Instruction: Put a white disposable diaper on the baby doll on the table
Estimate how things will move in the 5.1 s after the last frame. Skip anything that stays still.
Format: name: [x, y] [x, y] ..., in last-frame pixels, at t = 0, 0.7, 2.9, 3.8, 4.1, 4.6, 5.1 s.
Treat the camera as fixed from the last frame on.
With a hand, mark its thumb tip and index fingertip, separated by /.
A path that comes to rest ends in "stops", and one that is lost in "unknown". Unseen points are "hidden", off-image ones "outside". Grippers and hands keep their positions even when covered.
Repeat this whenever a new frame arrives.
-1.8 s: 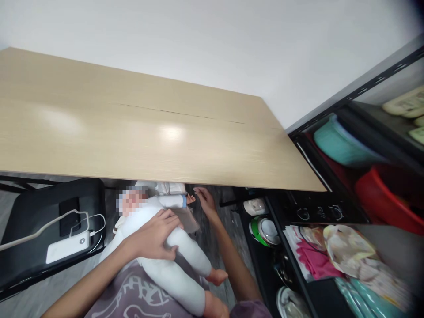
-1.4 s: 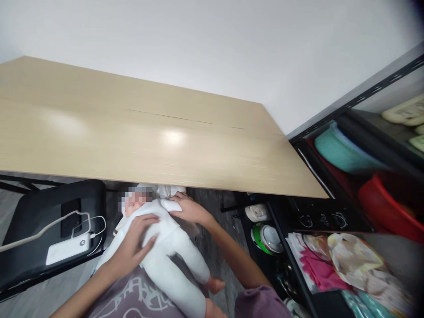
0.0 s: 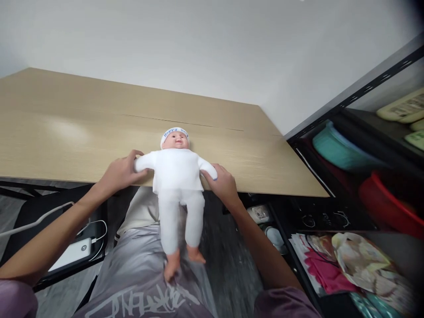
baby doll in white outfit: [178, 178] [175, 132] [170, 109] stops
white disposable diaper: [183, 219] [183, 219] [182, 240] [168, 203] [167, 195] [165, 188] [166, 187]
left hand: [149, 169]/[142, 156] [154, 125]/[146, 121] [171, 243]/[169, 221] unknown
right hand: [203, 170]/[207, 169] [194, 127]/[199, 129] [189, 246]/[188, 225] [173, 195]/[172, 184] [156, 184]/[159, 165] [156, 184]/[157, 166] [164, 173]/[159, 160]

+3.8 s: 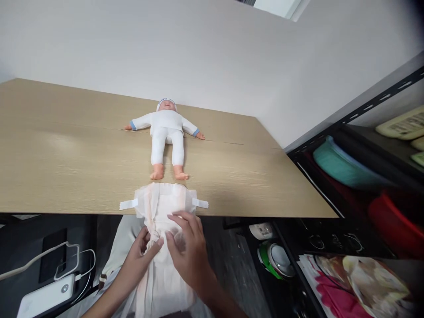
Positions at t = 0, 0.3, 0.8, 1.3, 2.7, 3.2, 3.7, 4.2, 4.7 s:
baby doll in white outfit: [167, 126] [167, 126] [167, 126] [166, 124] [160, 117] [161, 116] [166, 123] [164, 126] [165, 128]
white disposable diaper: [164, 240] [164, 224] [161, 214] [163, 213] hidden [164, 158] stops
right hand: [171, 230]/[169, 216] [151, 211]/[155, 187] [151, 211]/[152, 189] [160, 197]/[155, 181] unknown

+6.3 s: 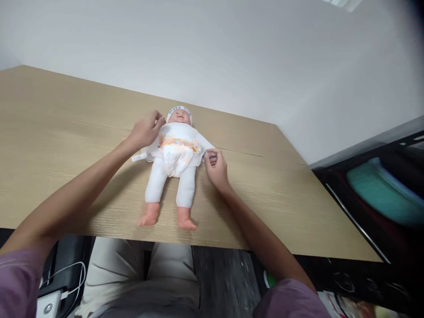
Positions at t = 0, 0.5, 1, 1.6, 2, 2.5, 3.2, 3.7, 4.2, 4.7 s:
white disposable diaper: [178, 156] [173, 160] [173, 163] [173, 162] [174, 163] [172, 156] [170, 160] [172, 158] [169, 159] [174, 157]
left hand: [166, 120]/[165, 126] [194, 152]/[195, 148] [198, 158]/[195, 147] [193, 159]/[195, 142] [194, 157]/[195, 137] [149, 150]/[147, 146] [163, 137]/[157, 146] [164, 138]/[159, 139] [164, 139]/[161, 141] [170, 174]/[161, 169]
right hand: [204, 153]/[207, 151] [201, 158]/[204, 159] [199, 159]/[203, 164] [187, 140]/[191, 147] [194, 159]/[186, 147] [185, 147]/[180, 141] [155, 145]/[153, 127] [164, 139]/[159, 123] [178, 137]/[170, 126] [181, 179]/[182, 179]

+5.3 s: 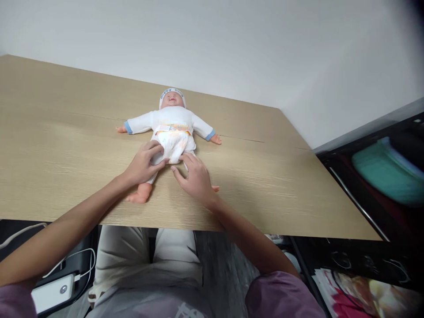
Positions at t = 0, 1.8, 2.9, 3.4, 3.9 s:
baby doll in white outfit: [172, 125] [172, 125] [173, 129] [182, 152] [142, 311]
white disposable diaper: [174, 144] [172, 148] [175, 150] [199, 180] outside
right hand: [174, 167]/[175, 162] [178, 162]/[182, 165] [196, 132]/[201, 129] [202, 145]/[200, 139] [168, 270]/[161, 245]

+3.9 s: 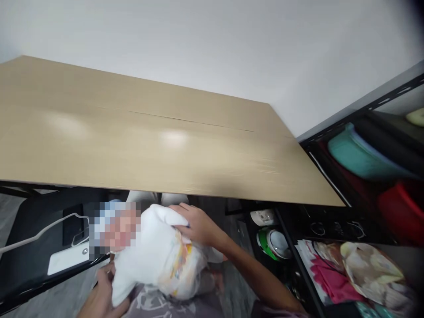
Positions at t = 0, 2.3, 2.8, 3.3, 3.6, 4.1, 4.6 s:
white disposable diaper: [184, 268] hidden [184, 217] [187, 218] [189, 221] [182, 219] [181, 202]
left hand: [130, 296]/[133, 264] [194, 251]/[196, 243] [185, 275]/[200, 264] [183, 271]/[196, 260] [183, 270]/[195, 263] [184, 274]/[197, 262] [186, 276]/[195, 260]

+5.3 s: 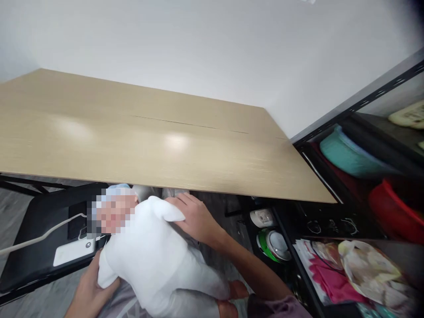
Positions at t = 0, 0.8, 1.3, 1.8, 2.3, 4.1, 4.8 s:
baby doll in white outfit: [152, 256] [179, 197] [176, 154] [175, 128] [176, 116] [176, 111] [176, 111]
white disposable diaper: [176, 193] [176, 193] [176, 193] [176, 193] hidden [185, 212] [179, 203]
left hand: [119, 269]/[115, 249] [148, 183]/[148, 172] [152, 147]/[147, 140] [154, 123]/[150, 115] [156, 115]/[151, 107] [181, 216]/[180, 220] [171, 222]/[161, 204]
right hand: [170, 215]/[163, 204] [213, 187]/[215, 178] [203, 154]/[204, 149] [198, 132]/[200, 126] [198, 122]/[203, 115] [186, 216]/[183, 216] [180, 214]/[178, 210]

